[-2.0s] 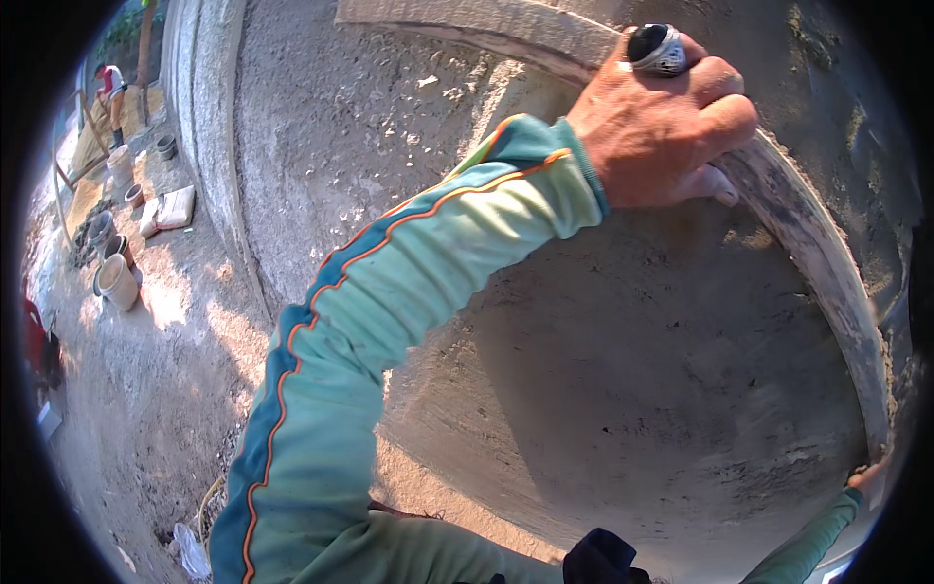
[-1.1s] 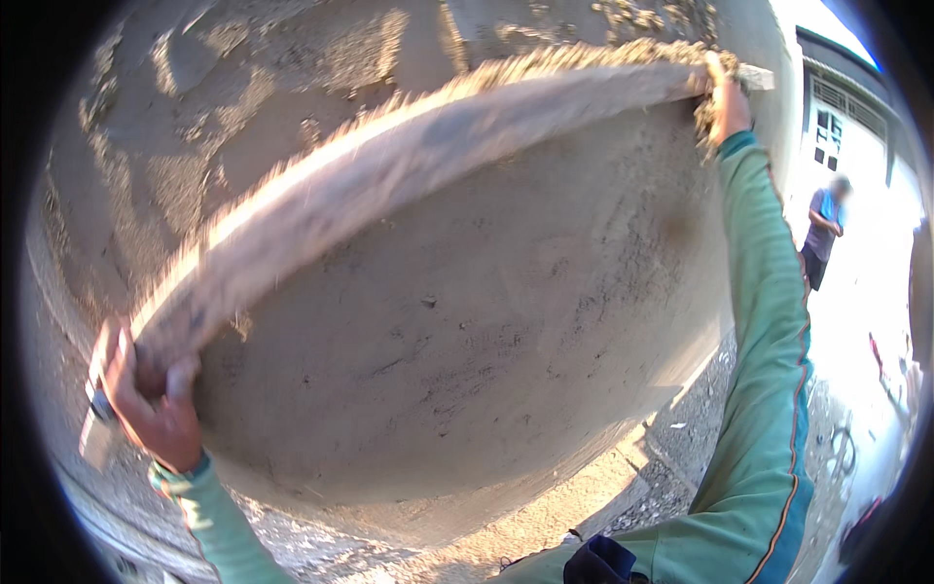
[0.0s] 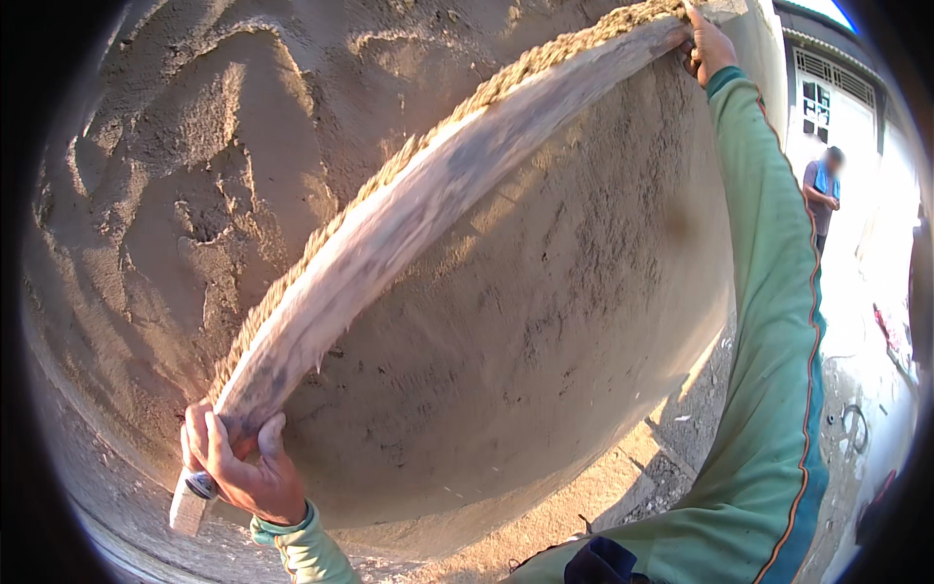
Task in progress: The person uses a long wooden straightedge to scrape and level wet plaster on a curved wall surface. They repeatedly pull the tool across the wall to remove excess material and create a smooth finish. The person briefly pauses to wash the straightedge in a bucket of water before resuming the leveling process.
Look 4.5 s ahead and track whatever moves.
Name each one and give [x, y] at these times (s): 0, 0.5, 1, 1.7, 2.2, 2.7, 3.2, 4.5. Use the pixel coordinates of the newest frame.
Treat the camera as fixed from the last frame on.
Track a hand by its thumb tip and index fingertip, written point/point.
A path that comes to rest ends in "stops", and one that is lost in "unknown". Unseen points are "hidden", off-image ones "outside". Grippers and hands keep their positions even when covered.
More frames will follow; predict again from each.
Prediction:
long wooden straightedge: [423, 197] [463, 425] [412, 517] [418, 578] outside outside outside [294, 448]
left hand: [272, 424]/[206, 417] [266, 542]/[237, 538] [208, 551]/[206, 555] outside/[244, 556] unknown
right hand: [688, 9]/[687, 23] [603, 333]/[626, 307] [516, 482]/[527, 472] outside [583, 578]/[589, 569] outside outside [168, 565]/[164, 509]

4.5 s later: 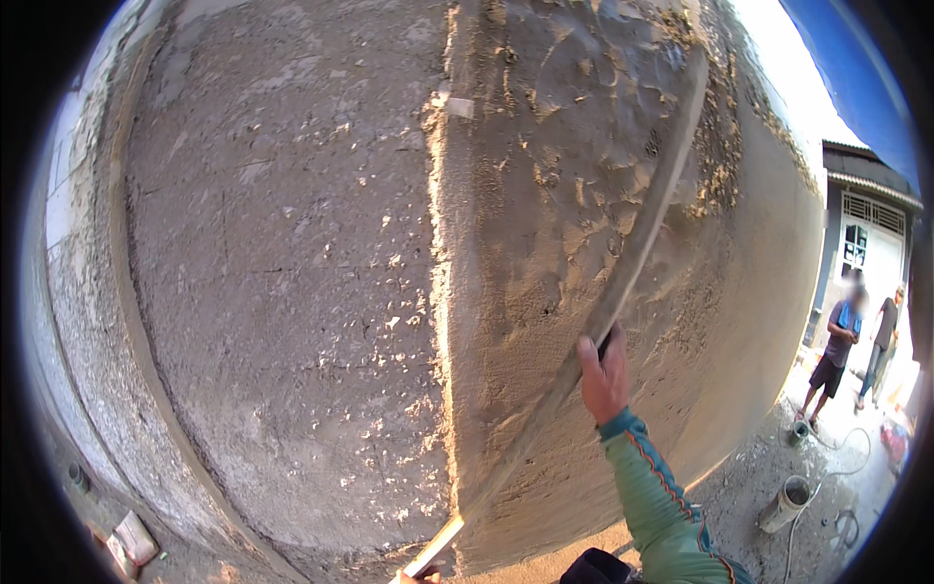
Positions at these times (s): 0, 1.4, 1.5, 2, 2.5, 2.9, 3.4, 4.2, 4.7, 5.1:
long wooden straightedge: [584, 347] [496, 238] [500, 231] [514, 233] [509, 236] [513, 232] [510, 245] [520, 250] [512, 256] [523, 233]
left hand: [405, 561]/[423, 559] [470, 486]/[485, 482] [472, 485]/[486, 481] [472, 490]/[487, 485] [458, 489]/[476, 485] [463, 482]/[480, 476] [457, 480]/[476, 476] [451, 475]/[473, 470] [461, 475]/[482, 469] [467, 465]/[487, 458]
right hand: [584, 344]/[603, 316] [479, 119]/[501, 89] [483, 90]/[509, 64] [498, 81]/[521, 55] [489, 122]/[511, 90] [495, 113]/[514, 81] [486, 149]/[505, 112] [512, 145]/[535, 115] [496, 154]/[514, 120] [516, 121]/[539, 94]

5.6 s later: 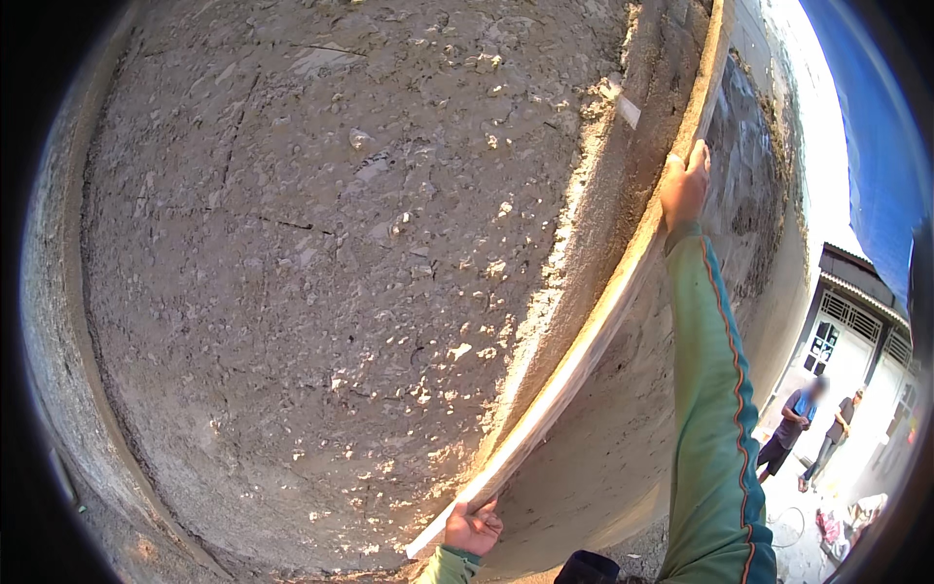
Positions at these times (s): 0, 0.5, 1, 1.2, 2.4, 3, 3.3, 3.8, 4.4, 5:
long wooden straightedge: [628, 277] [627, 295] [629, 287] [560, 335] [575, 344] [584, 343] [638, 302] [647, 299] [648, 312] [616, 310]
left hand: [456, 507]/[483, 507] [450, 507]/[474, 502] [455, 507]/[480, 502] [423, 538]/[445, 536] [424, 532]/[444, 531] [416, 534]/[440, 531] [453, 507]/[474, 501] [457, 503]/[477, 499] [463, 508]/[485, 503] [436, 514]/[460, 507]
right hand: [672, 161]/[700, 146] [677, 183]/[704, 171] [675, 173]/[701, 157] [602, 278]/[638, 248] [617, 277]/[654, 250] [647, 273]/[679, 248] [685, 208]/[712, 195] [691, 213]/[716, 198] [692, 236]/[717, 220] [665, 224]/[698, 211]

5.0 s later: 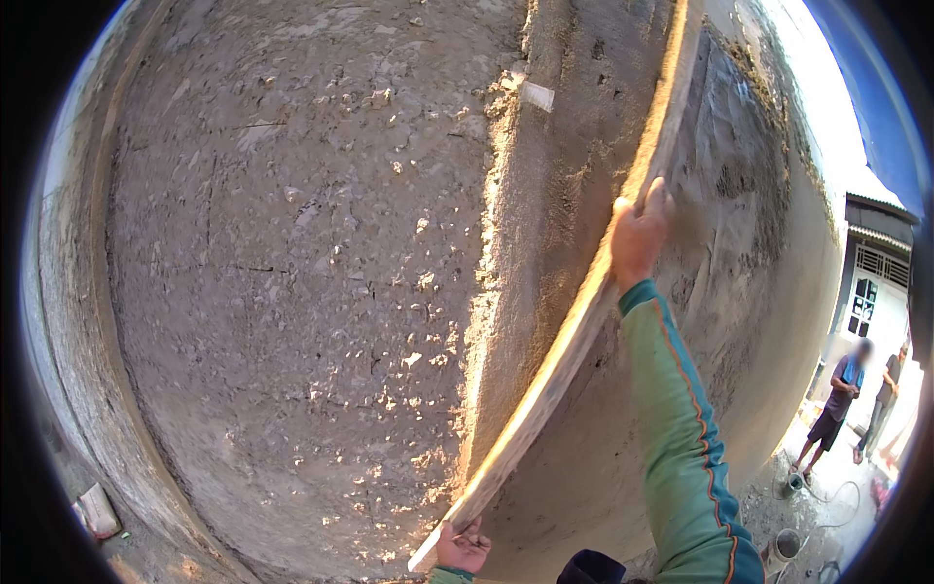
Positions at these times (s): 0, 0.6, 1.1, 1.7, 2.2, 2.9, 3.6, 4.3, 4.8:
long wooden straightedge: [591, 304] [525, 325] [620, 291] [632, 307] [656, 289] [611, 332] [668, 297] [546, 319] [494, 329]
left hand: [444, 521]/[468, 514] [416, 545]/[440, 541] [464, 508]/[487, 502] [469, 510]/[491, 506] [487, 502]/[510, 499] [452, 537]/[465, 534] [514, 505]/[539, 503] [419, 546]/[440, 544] [406, 547]/[432, 547]
right hand: [628, 203]/[664, 181] [541, 287]/[579, 247] [658, 176]/[688, 164] [673, 203]/[701, 191] [692, 185]/[716, 177] [648, 251]/[681, 233] [700, 193]/[725, 181] [566, 248]/[610, 213] [510, 252]/[553, 206]

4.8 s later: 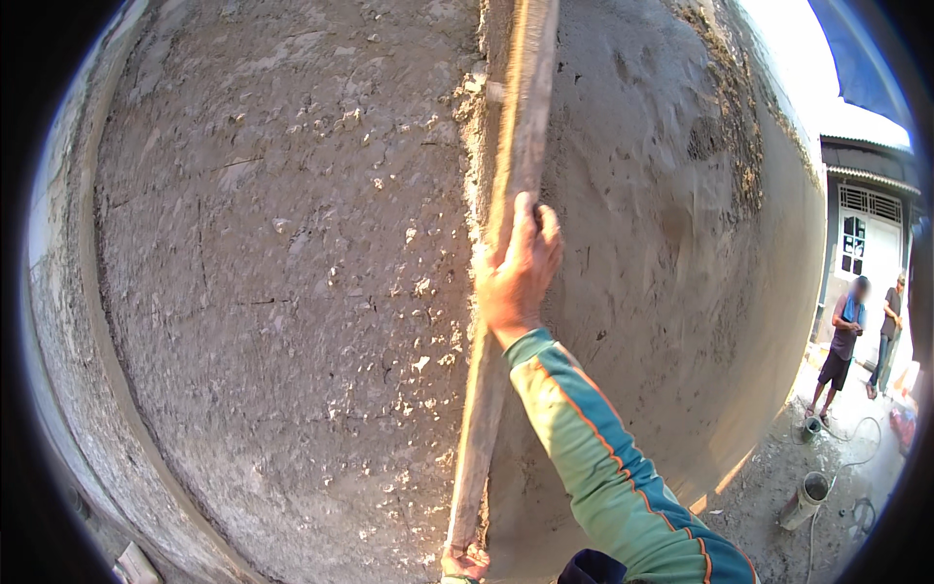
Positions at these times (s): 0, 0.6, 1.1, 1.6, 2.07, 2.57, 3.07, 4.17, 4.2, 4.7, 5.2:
long wooden straightedge: [493, 321] [641, 262] [607, 335] [641, 277] [660, 256] [665, 261] [675, 262] [671, 279] [664, 285] [668, 293] [672, 305]
left hand: [444, 547]/[468, 543] [514, 487]/[543, 483] [475, 536]/[499, 530] [492, 510]/[519, 499] [501, 486]/[538, 476] [499, 493]/[526, 489] [500, 491]/[525, 486] [516, 495]/[527, 486] [514, 495]/[525, 487] [528, 488]/[544, 480] [522, 488]/[537, 486]
right hand: [497, 247]/[531, 197] [662, 145]/[686, 130] [637, 267]/[666, 243] [664, 201]/[692, 184] [684, 156]/[704, 146] [693, 167]/[712, 159] [702, 175]/[721, 166] [705, 202]/[725, 190] [699, 210]/[721, 198] [699, 221]/[722, 208] [710, 229]/[723, 218]

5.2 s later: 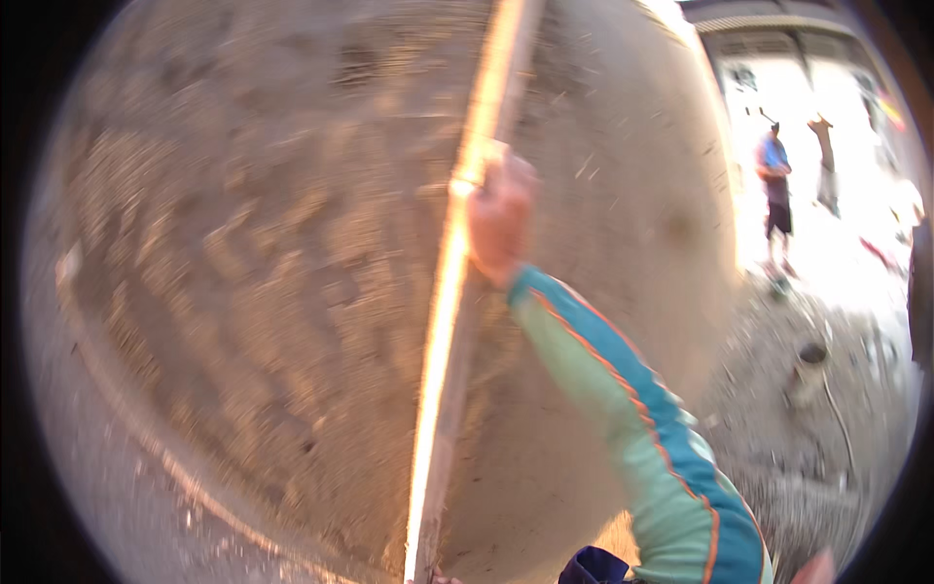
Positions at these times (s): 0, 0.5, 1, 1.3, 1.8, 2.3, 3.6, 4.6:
long wooden straightedge: [455, 299] [403, 330] [431, 320] [477, 269] [513, 269] [525, 287] [265, 266] [342, 377]
left hand: [417, 555]/[436, 545] [406, 574]/[424, 566] [397, 581]/[418, 567] [413, 559]/[441, 548] [426, 554]/[452, 542] [430, 561]/[453, 551] outside outside
right hand: [452, 160]/[470, 130] [405, 232]/[443, 182] [442, 192]/[477, 153] [490, 110]/[517, 95] [524, 135]/[544, 116] [544, 166]/[565, 149] [333, 43]/[385, 23] [370, 230]/[430, 194]

